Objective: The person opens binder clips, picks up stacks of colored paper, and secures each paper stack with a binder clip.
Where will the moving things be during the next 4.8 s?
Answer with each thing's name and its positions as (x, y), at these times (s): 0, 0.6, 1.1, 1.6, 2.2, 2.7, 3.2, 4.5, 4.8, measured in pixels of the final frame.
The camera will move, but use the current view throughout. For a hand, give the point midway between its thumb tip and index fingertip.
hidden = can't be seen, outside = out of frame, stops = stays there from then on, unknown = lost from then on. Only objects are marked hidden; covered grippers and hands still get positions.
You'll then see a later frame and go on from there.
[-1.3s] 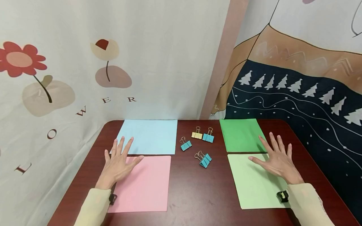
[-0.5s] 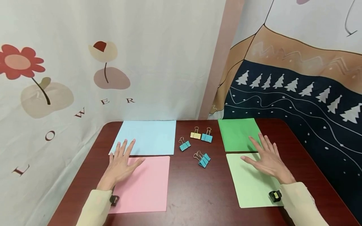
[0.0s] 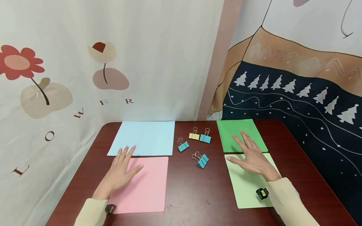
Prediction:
left hand: (132, 156) (129, 167) (129, 176) (129, 176) (128, 175) (122, 174) (120, 179) (121, 172) (121, 168)
right hand: (226, 146) (208, 151) (197, 156) (190, 160) (193, 158) (195, 158) (198, 163) (200, 160) (203, 157)

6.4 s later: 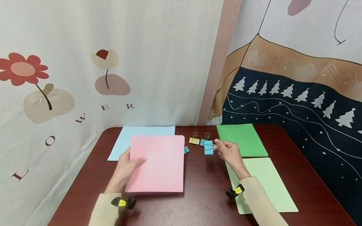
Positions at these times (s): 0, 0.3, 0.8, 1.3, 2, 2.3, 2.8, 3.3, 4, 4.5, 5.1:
pink paper stack: (156, 163) (161, 158) (168, 156) (171, 157) (174, 158) (174, 158) (169, 160) (161, 166) (147, 177) (143, 185) (142, 189)
blue binder clip: (209, 148) (208, 146) (206, 147) (205, 148) (200, 151) (199, 152) (195, 155) (187, 160) (174, 171) (170, 179) (169, 181)
left hand: (138, 153) (143, 149) (150, 148) (153, 149) (155, 150) (155, 150) (150, 152) (142, 157) (128, 169) (123, 176) (119, 183)
right hand: (211, 146) (211, 145) (209, 145) (207, 146) (202, 148) (201, 150) (196, 156) (188, 162) (174, 171) (169, 179) (169, 182)

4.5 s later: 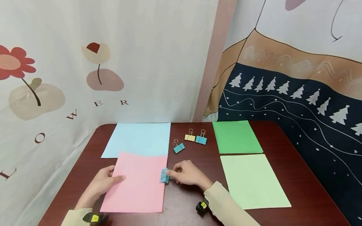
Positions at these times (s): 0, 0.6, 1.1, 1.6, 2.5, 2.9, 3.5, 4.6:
left hand: (117, 173) (113, 181) (110, 172) (108, 156) (116, 139) stops
right hand: (164, 176) (164, 179) (169, 169) (179, 157) (194, 134) (196, 132) stops

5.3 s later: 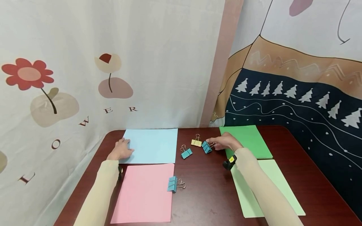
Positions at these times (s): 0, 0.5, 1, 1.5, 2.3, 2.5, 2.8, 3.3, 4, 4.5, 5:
light blue paper stack: (148, 146) (148, 146) (148, 146) (147, 145) (145, 144) (145, 141) (145, 139) (152, 139) (163, 141) stops
blue binder clip: (206, 148) (207, 144) (209, 140) (209, 141) (212, 139) (213, 139) (214, 138) (211, 137) (205, 136) (204, 138) (200, 139)
left hand: (125, 146) (125, 145) (120, 149) (119, 149) (115, 143) (115, 142) (115, 141) (122, 143) (131, 143) (133, 142) (134, 143)
right hand: (207, 141) (208, 140) (211, 137) (211, 137) (214, 137) (215, 137) (217, 136) (216, 135) (210, 135) (208, 137) (204, 139)

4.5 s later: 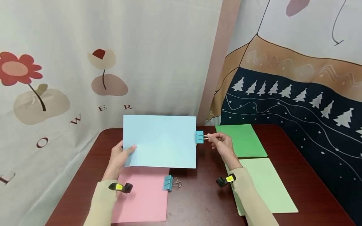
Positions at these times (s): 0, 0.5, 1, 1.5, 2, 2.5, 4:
light blue paper stack: (160, 141) (161, 141) (162, 140) (158, 138) (149, 136) (144, 137) (143, 145)
blue binder clip: (200, 137) (196, 138) (195, 138) (190, 134) (180, 133) (173, 134) (172, 141)
left hand: (127, 142) (129, 142) (129, 142) (125, 141) (115, 139) (110, 139) (111, 149)
right hand: (204, 136) (200, 138) (199, 137) (194, 134) (183, 132) (175, 133) (174, 140)

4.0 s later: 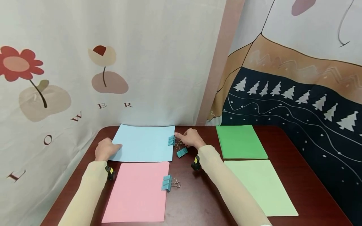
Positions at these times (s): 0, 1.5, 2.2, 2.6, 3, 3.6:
left hand: (111, 147) (153, 137) (174, 143) (177, 146) (177, 149) (180, 152)
right hand: (174, 140) (213, 135) (237, 138) (243, 139) stops

